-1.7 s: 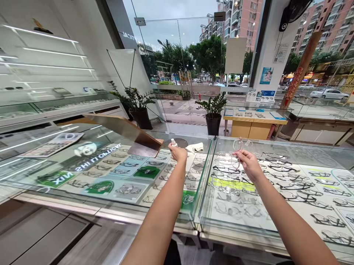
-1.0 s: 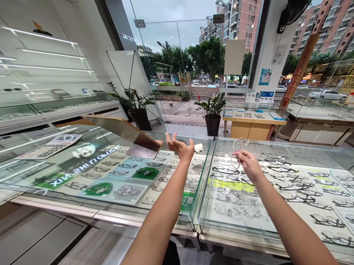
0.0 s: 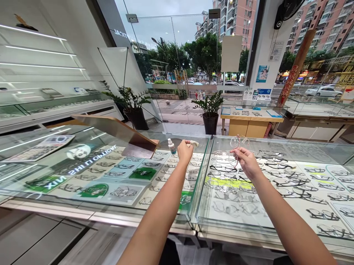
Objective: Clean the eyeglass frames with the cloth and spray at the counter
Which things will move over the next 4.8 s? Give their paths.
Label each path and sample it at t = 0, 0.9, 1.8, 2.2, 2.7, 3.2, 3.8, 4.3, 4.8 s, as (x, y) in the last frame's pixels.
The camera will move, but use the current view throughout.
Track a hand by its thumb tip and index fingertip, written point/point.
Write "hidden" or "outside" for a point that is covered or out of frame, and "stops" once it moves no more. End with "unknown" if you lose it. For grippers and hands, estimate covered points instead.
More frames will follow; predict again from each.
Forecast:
cream cleaning cloth: (192, 144) (215, 150) (226, 157) (228, 159) (232, 168) (233, 167) (231, 162) (223, 150) (224, 153)
clear pink eyeglasses: (237, 148) (237, 146) (238, 145) (235, 145) (230, 150) (232, 148) (234, 145) (229, 146) (226, 150)
left hand: (190, 145)/(189, 142) (212, 141)/(212, 139) (226, 150)/(224, 149) (230, 157)/(222, 152) (230, 160)/(231, 168) (238, 166)/(234, 163) (235, 157)/(235, 156) (220, 142)/(222, 149) (227, 152)/(226, 147)
right hand: (234, 149)/(234, 152) (235, 148)/(234, 150) (237, 148)/(236, 149) (235, 148)/(234, 150) (231, 152)/(231, 156) (233, 151)/(232, 154) (236, 149)/(235, 150) (234, 150)/(234, 152) (228, 157)/(229, 159)

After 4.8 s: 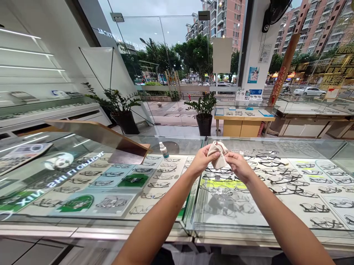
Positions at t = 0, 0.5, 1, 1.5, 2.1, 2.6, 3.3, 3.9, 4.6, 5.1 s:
cream cleaning cloth: (218, 155) (218, 154) (217, 154) (218, 156) (190, 146) (187, 149) (182, 153) stops
clear pink eyeglasses: (220, 151) (220, 153) (219, 156) (219, 156) (228, 150) (229, 147) (225, 155) (224, 133) (225, 114) (226, 114)
left hand: (221, 153)/(221, 148) (218, 148)/(220, 151) (217, 146)/(218, 152) (219, 148)/(218, 152) (187, 139)/(189, 144) (192, 140)/(181, 134) (224, 156)/(220, 141) (217, 136)/(205, 125) (219, 120)/(198, 109) (219, 120)/(200, 108)
right hand: (222, 158)/(224, 160) (223, 158)/(224, 160) (221, 161)/(222, 162) (218, 164)/(219, 163) (230, 151)/(231, 152) (232, 149)/(233, 150) (228, 155)/(230, 159) (236, 142)/(236, 130) (237, 126)/(247, 102) (238, 124)/(248, 103)

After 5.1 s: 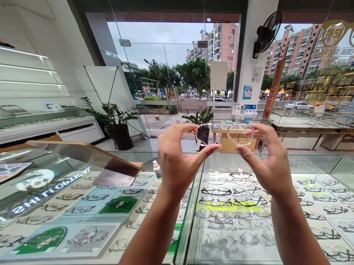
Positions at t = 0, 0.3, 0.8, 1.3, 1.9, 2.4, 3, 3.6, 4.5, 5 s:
left hand: (217, 142)/(198, 129) (219, 143)/(199, 130) (219, 143)/(202, 129) (218, 143)/(202, 128) (219, 139)/(204, 123) (218, 137)/(200, 116) (218, 137)/(196, 115) (220, 139)/(199, 118) (222, 142)/(198, 126) (219, 139)/(199, 127)
right hand: (237, 146)/(246, 125) (239, 145)/(247, 126) (240, 144)/(249, 127) (240, 144)/(249, 128) (241, 140)/(249, 125) (240, 140)/(249, 122) (262, 133)/(253, 125) (262, 129)/(251, 125) (255, 128)/(252, 129) (257, 129)/(251, 130)

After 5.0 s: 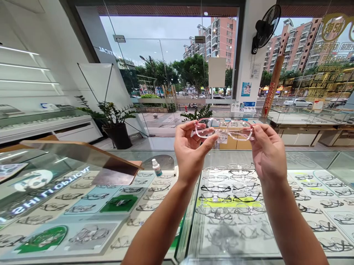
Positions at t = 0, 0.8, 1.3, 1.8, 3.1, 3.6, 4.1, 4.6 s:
clear pink eyeglasses: (224, 130) (220, 143) (232, 129) (215, 140) (216, 161) hidden hidden hidden
left hand: (217, 136)/(197, 124) (220, 136)/(225, 137) (219, 134)/(215, 134) (174, 152)/(176, 151) (179, 161)/(180, 164) (188, 163)/(187, 166) outside outside
right hand: (255, 125)/(250, 127) (225, 150)/(221, 147) (234, 140)/(233, 140) (220, 144)/(219, 148) (218, 161)/(217, 164) (220, 178)/(224, 180) (314, 209)/(318, 222) (317, 208)/(328, 227)

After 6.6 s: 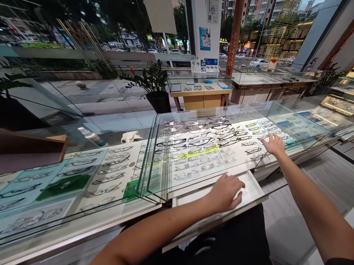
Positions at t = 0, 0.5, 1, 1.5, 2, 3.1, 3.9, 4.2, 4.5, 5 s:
dark-framed eyeglasses: (229, 138) (233, 139) (236, 137) (250, 166) (235, 172) (239, 159) (239, 158) (239, 157) (239, 158) (235, 160)
left hand: (241, 194)/(243, 190) (231, 142)/(230, 139) (229, 141)/(229, 141) (241, 172)/(238, 174) (231, 176)/(229, 178) (240, 165)/(236, 160) (239, 164)/(236, 161) (237, 163)/(237, 165) (238, 164)/(238, 165) (249, 193)/(248, 198)

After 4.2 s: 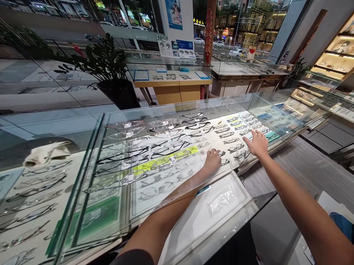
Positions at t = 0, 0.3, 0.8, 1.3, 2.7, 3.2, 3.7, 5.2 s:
black-framed eyeglasses: (199, 128) (199, 128) (199, 128) (204, 125) (235, 197) (201, 149) (211, 144) (213, 146)
left hand: (220, 162)/(220, 164) (222, 163)/(222, 164) (234, 202)/(233, 208) (206, 129)/(201, 128) (229, 189)/(228, 181) (199, 153)/(200, 154) (209, 145)/(209, 147) (213, 146)/(213, 147)

